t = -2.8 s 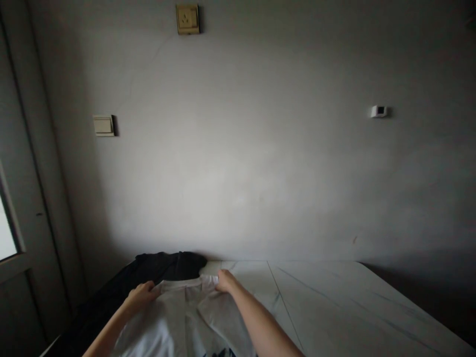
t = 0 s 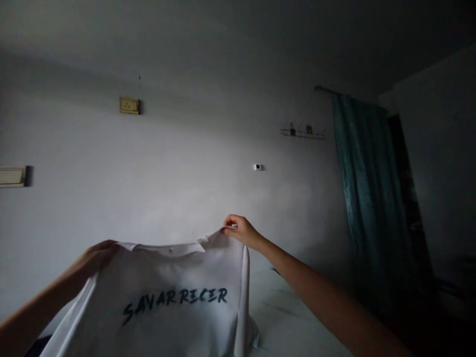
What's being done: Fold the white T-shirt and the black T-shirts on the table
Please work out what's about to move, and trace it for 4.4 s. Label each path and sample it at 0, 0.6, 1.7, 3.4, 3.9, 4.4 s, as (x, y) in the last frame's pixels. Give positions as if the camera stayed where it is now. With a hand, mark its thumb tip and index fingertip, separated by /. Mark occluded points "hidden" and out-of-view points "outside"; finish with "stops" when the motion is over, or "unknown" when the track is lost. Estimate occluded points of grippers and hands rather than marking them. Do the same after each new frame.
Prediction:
white printed T-shirt: (167, 307) (193, 333) (193, 345) outside outside outside
left hand: (123, 242)/(123, 249) (173, 289)/(184, 281) (164, 314)/(173, 327) unknown
right hand: (221, 231)/(224, 229) (197, 274)/(197, 280) (195, 295)/(199, 298) (199, 251)/(202, 258) (201, 292)/(196, 288) (199, 305)/(192, 303)

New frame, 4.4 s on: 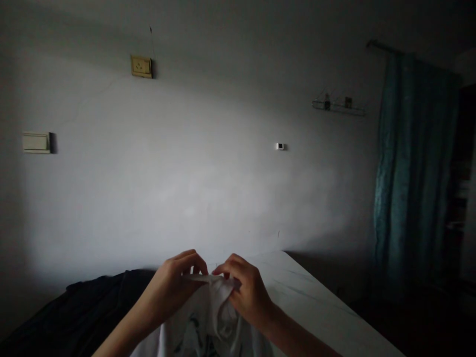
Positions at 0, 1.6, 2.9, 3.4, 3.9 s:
white printed T-shirt: (208, 327) (197, 265) (191, 258) (175, 255) (200, 298)
left hand: (203, 280)/(202, 280) (151, 183)/(152, 190) unknown
right hand: (220, 278)/(213, 276) (247, 184)/(249, 190) (268, 161)/(267, 165) (293, 118)/(291, 128) (235, 243)/(241, 246)

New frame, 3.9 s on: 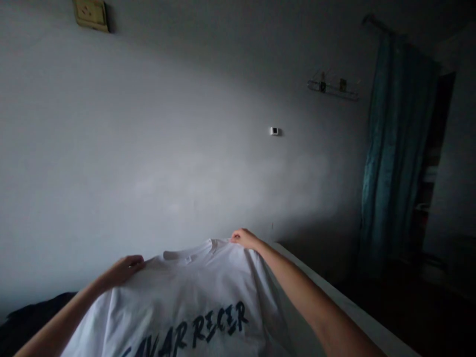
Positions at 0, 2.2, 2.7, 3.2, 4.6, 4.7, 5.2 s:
white printed T-shirt: (186, 312) outside outside outside (204, 323) (203, 325) (205, 349)
right hand: (227, 242)/(233, 245) outside outside outside (221, 264)/(220, 262) (221, 263)/(221, 262) (202, 301)/(197, 286)

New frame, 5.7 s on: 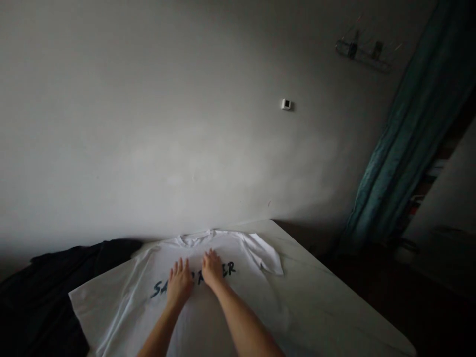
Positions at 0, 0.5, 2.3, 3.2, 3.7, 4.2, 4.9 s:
white printed T-shirt: (197, 299) (197, 299) (197, 299) (196, 296) (191, 276) stops
left hand: (182, 275)/(183, 263) (161, 312)/(166, 290) (84, 318)/(77, 309) (71, 280)/(80, 275) (151, 268)/(159, 257) (145, 266)/(150, 255) (142, 268)/(148, 258)
right hand: (208, 260)/(209, 252) (239, 279)/(237, 265) (198, 306)/(191, 292) (129, 293)/(140, 273) (106, 321)/(117, 291) (146, 275)/(146, 266) (180, 245)/(182, 236)

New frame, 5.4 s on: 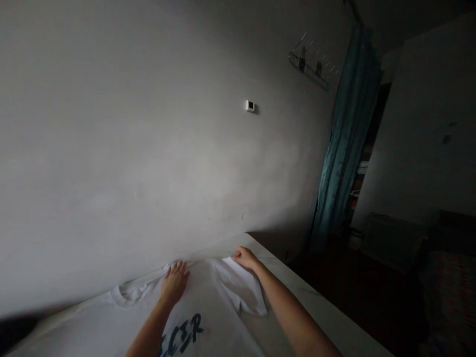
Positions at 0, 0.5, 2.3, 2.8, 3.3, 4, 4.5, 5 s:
white printed T-shirt: (164, 325) (159, 324) (170, 320) outside stops
left hand: (185, 275)/(186, 265) (170, 275)/(175, 266) (231, 282)/(227, 266) (217, 274)/(217, 260) (227, 306)/(224, 284) outside unknown
right hand: (235, 253)/(235, 251) (183, 280)/(178, 273) (247, 256)/(247, 254) (230, 270)/(229, 258) (245, 278)/(242, 264) outside/(195, 348) outside outside

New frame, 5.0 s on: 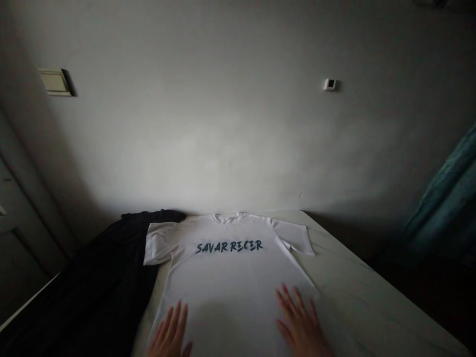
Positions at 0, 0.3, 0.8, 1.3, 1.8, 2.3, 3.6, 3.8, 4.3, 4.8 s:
white printed T-shirt: (231, 283) (231, 283) (231, 283) (231, 283) (231, 283) (231, 283) (225, 253) stops
black T-shirts pile: (93, 288) (93, 288) (93, 288) (93, 288) (93, 288) (93, 288) (93, 288) (93, 288) (119, 255) (110, 255)
left hand: (183, 340)/(187, 312) (193, 271)/(194, 256) (213, 231)/(214, 223) (193, 225)/(192, 219) (196, 227)/(198, 220) (177, 269)/(176, 257) (154, 254)/(151, 245) (147, 244)/(157, 229) (126, 229)/(120, 221) (120, 277)/(140, 259)
right hand: (275, 318)/(273, 293) (231, 274)/(223, 260) (224, 233)/(223, 225) (248, 222)/(249, 216) (255, 222)/(253, 216) (211, 223)/(208, 220) (178, 219)/(171, 221) (185, 221)/(178, 223) (193, 222)/(187, 223) (197, 222)/(191, 222)

